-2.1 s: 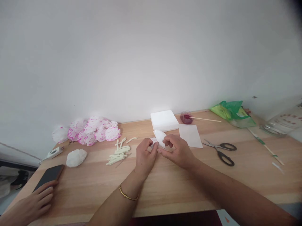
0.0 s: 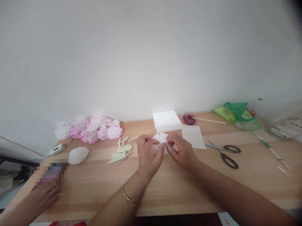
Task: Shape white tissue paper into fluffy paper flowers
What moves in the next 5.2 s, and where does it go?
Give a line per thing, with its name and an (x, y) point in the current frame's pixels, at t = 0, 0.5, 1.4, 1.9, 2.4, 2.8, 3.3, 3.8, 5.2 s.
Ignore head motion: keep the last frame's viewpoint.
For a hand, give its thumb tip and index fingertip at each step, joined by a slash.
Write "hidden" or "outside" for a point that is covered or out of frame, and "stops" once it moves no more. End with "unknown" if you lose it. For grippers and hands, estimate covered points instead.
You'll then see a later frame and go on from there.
white tissue paper flower: (160, 141) (161, 139) (161, 140) (163, 148) (163, 145) (160, 141) (159, 142) (158, 140) (160, 142)
left hand: (161, 145)/(159, 144) (156, 141)/(158, 142) (156, 139)/(151, 138) (148, 134)/(152, 134) (163, 144)/(161, 142) (160, 141)/(157, 140) (160, 142)/(157, 140) (158, 140)/(155, 138) (159, 144)/(158, 147)
right hand: (168, 144)/(168, 147) (170, 141)/(169, 142) (173, 138)/(173, 134) (169, 141)/(166, 142) (172, 137)/(171, 136) (168, 139)/(168, 137) (169, 144)/(169, 143) (172, 141)/(172, 140) (166, 145)/(163, 144)

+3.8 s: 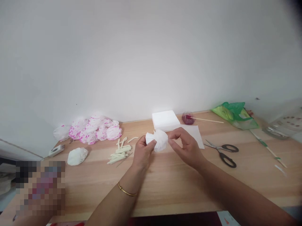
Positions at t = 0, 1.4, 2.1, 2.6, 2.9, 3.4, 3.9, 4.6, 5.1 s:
left hand: (156, 140)/(154, 138) (158, 144)/(157, 147) (157, 143)/(155, 144) (157, 144)/(158, 144) (158, 145)/(159, 146) (157, 145)/(158, 144) (158, 145)/(158, 143) (158, 146)/(159, 145) (160, 147)/(161, 146)
right hand: (170, 141)/(171, 140) (164, 145)/(162, 144) (171, 140)/(168, 139) (167, 145)/(167, 146) (167, 144)/(166, 143) (172, 142)/(168, 140) (170, 141)/(170, 139) (168, 146)/(166, 146) (172, 139)/(169, 139)

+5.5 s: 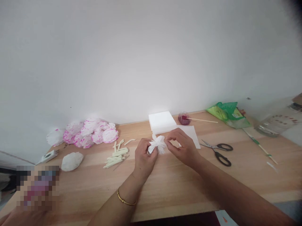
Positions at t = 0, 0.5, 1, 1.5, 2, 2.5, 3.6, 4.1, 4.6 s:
white tissue paper flower: (157, 144) (156, 145) (158, 146) (152, 140) (153, 141) (152, 139) (153, 142) (159, 141) (160, 142)
left hand: (155, 147)/(155, 147) (154, 147)/(155, 146) (156, 149)/(158, 149) (152, 142)/(150, 136) (153, 142)/(152, 134) (152, 140)/(149, 136) (154, 144)/(151, 142) (159, 147)/(160, 144) (159, 149)/(160, 143)
right hand: (168, 142)/(167, 142) (166, 145)/(166, 147) (165, 145)/(162, 144) (174, 133)/(171, 133) (165, 145)/(163, 143) (166, 143)/(166, 145) (163, 146)/(162, 147) (162, 146)/(162, 147) (164, 144)/(164, 145)

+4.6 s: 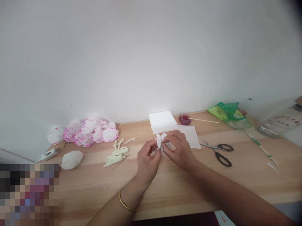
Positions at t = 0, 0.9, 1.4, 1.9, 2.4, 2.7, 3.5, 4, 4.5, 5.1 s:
left hand: (160, 149)/(161, 142) (161, 148)/(163, 149) (158, 146)/(159, 147) (156, 147)/(158, 145) (154, 142)/(155, 143) (155, 143)/(156, 144) (153, 143)/(155, 145) (150, 140)/(151, 143) (158, 144)/(155, 137) (153, 141)/(153, 143)
right hand: (165, 143)/(165, 145) (164, 147)/(165, 149) (167, 147)/(168, 149) (165, 142)/(167, 147) (164, 144)/(166, 149) (162, 145)/(165, 145) (165, 139)/(165, 145) (160, 145)/(165, 150) (163, 143)/(166, 147) (164, 147)/(163, 151)

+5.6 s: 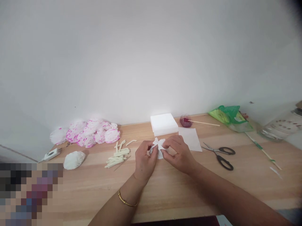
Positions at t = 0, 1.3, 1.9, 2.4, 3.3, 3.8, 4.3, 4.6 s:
right hand: (164, 150)/(166, 151) (165, 147)/(166, 151) (166, 146)/(162, 145) unknown

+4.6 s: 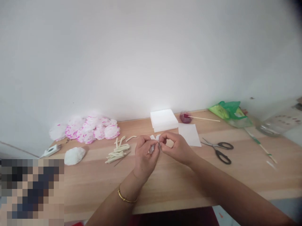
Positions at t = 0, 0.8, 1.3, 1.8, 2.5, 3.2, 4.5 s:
white tissue paper flower: (156, 142) (160, 144) (160, 145) (159, 144) (160, 145) stops

